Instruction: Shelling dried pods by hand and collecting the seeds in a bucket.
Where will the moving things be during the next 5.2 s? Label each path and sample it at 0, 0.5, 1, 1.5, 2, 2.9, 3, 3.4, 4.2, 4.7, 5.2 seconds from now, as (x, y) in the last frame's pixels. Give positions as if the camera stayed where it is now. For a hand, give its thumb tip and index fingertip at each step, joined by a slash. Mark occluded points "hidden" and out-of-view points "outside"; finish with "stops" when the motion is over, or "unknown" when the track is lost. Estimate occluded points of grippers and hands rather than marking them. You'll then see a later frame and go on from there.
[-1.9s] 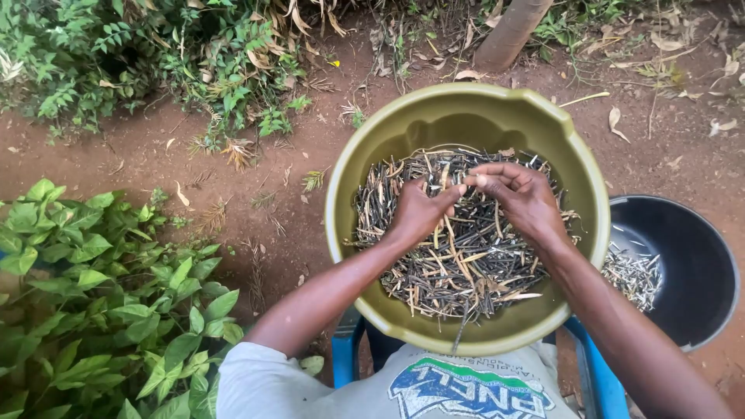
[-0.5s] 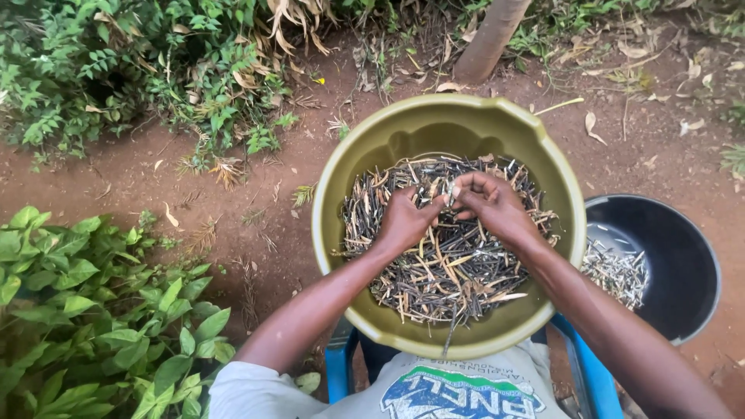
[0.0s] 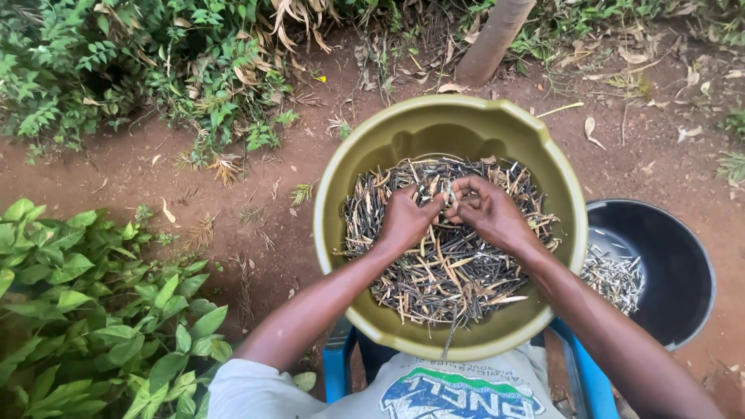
long tan dried pod: hidden hidden hidden hidden (431, 212) (442, 189) stops
handful of dark dried pods: (424, 194) (423, 192) (424, 200) (430, 199) (409, 185) (412, 187) (413, 187) (416, 190) stops
left hand: (441, 205)/(434, 220) (437, 205)/(432, 216) (442, 211)/(438, 213) (452, 213)/(447, 206) (430, 184)/(430, 186) (434, 196)/(427, 191) (436, 199)/(430, 195) (437, 205)/(433, 202) (437, 208)/(434, 205) (436, 206)/(432, 207) (442, 205)/(434, 197)
right hand: (456, 212)/(450, 191) (458, 199)/(456, 188) (452, 201)/(453, 189) (451, 194)/(451, 182) (469, 200)/(452, 199) (452, 214)/(448, 203) (451, 210)/(447, 200) (447, 211)/(447, 200) (449, 212)/(448, 203) (449, 211)/(449, 204) (448, 213)/(450, 209)

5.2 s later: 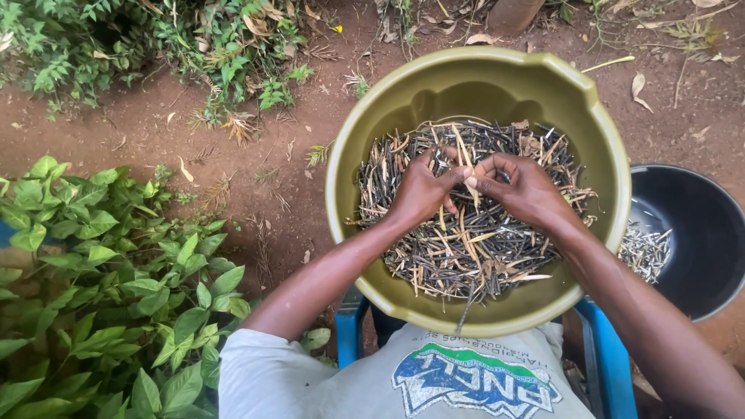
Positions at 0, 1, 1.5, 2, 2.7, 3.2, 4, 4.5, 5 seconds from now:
long tan dried pod: (466, 164) (457, 167) (456, 164) (468, 150) (449, 156) (463, 168) (503, 146) (481, 156) (531, 145)
handful of dark dried pods: (440, 163) (417, 147) (407, 145) (428, 155) (424, 154) (440, 161) (434, 159) (446, 166) (449, 172)
left hand: (465, 176)/(457, 167) (441, 150)/(436, 146) (430, 149)/(428, 143) (456, 162)/(449, 156) (450, 165)/(440, 161) (461, 177)/(452, 172) (462, 174)/(449, 162) (472, 199)/(456, 172) (476, 197)/(466, 188)
right hand: (472, 185)/(474, 182) (468, 203)/(471, 192) (471, 199)/(472, 188) (472, 188)/(476, 175) (470, 201)/(469, 192) (469, 175)/(472, 147) (487, 151)/(476, 153) (460, 182)/(461, 168) (489, 163)/(494, 142)

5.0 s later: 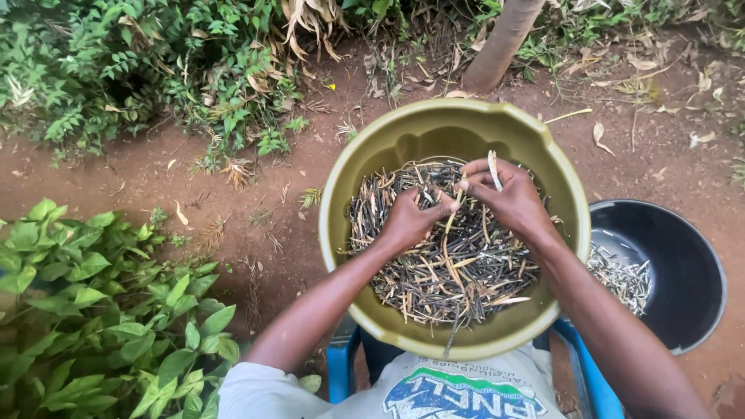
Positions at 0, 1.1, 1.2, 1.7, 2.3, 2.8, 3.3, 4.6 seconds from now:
long tan dried pod: (494, 171) (465, 189) (466, 186) (465, 186) (468, 185) (473, 180) (469, 186) (477, 178)
thin greenish pod: (454, 209) (439, 213) (441, 211) (435, 195) (438, 187) (432, 182) (439, 184) (444, 189)
handful of dark dried pods: (427, 197) (414, 192) (416, 190) (405, 188) (411, 193) (407, 188) (410, 190) (413, 186)
left hand: (452, 217)/(444, 211) (433, 193)/(428, 187) (438, 200)/(433, 193) (436, 189)/(428, 186) (435, 195)/(429, 191) (436, 195)/(429, 194) (437, 201)/(431, 201) (438, 197)/(433, 193)
right hand: (460, 188)/(464, 170) (441, 210)/(446, 202) (444, 206)/(447, 198) (439, 207)/(440, 197) (442, 208)/(445, 195) (441, 203)/(444, 189) (441, 207)/(442, 196) (445, 200)/(446, 191)

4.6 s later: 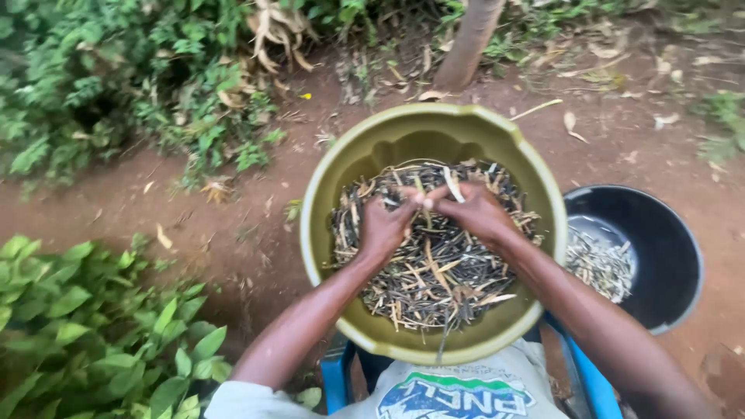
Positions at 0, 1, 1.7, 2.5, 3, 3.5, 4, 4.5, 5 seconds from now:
long tan dried pod: (453, 185) (451, 188) (446, 194) (442, 197) (443, 197) (446, 193) (446, 192) (445, 194) (440, 197)
thin greenish pod: (423, 198) (420, 200) (417, 200) (414, 201) (420, 203) (425, 215) stops
left hand: (418, 207)/(412, 203) (418, 200)/(412, 200) (412, 201)/(407, 203) (410, 192)/(409, 198) (417, 199)/(413, 203) (413, 197)/(410, 198) (414, 194)/(414, 198) (415, 196)/(414, 198) (410, 197)/(409, 200)

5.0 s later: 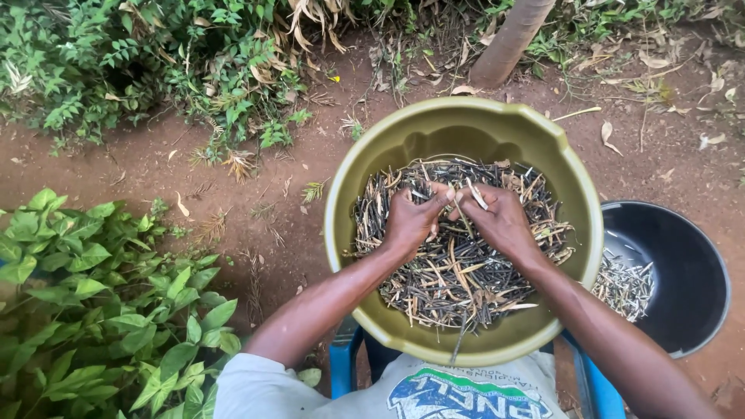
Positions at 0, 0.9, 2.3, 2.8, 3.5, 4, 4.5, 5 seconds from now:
long tan dried pod: (476, 194) (480, 189) (489, 186) stops
thin greenish pod: (459, 208) (454, 193) (457, 196) (453, 198) (459, 193) (463, 193) (456, 195) (451, 187)
left hand: (444, 191)/(442, 193) (445, 201)/(443, 202) (448, 198)/(449, 191) (446, 202)/(443, 203) (441, 204)/(444, 202) (444, 210)/(447, 205) (447, 202)/(442, 194) (443, 199)/(440, 197)
right hand: (458, 199)/(451, 205) (460, 206)/(460, 204) (466, 206)/(463, 198) (463, 203)/(458, 191) stops

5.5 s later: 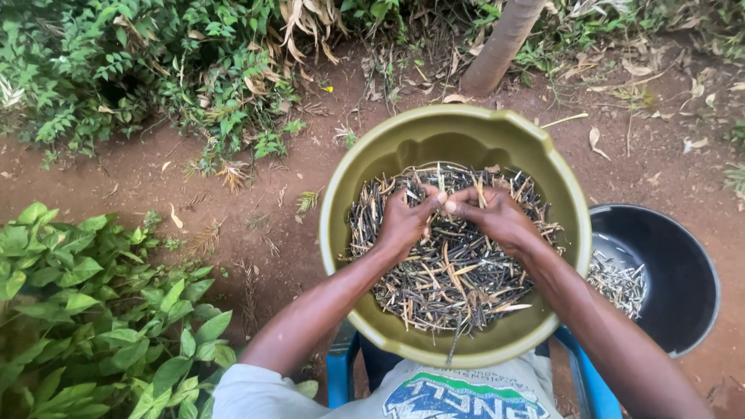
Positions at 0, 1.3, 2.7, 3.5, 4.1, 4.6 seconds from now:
long tan dried pod: (480, 193) (460, 199) (464, 204) (472, 199) (468, 201) (474, 196)
right hand: (449, 206)/(449, 198) (454, 230)/(448, 214) (448, 214)/(440, 210) (447, 219)/(447, 204) (447, 211)/(445, 212) (452, 201)/(449, 205)

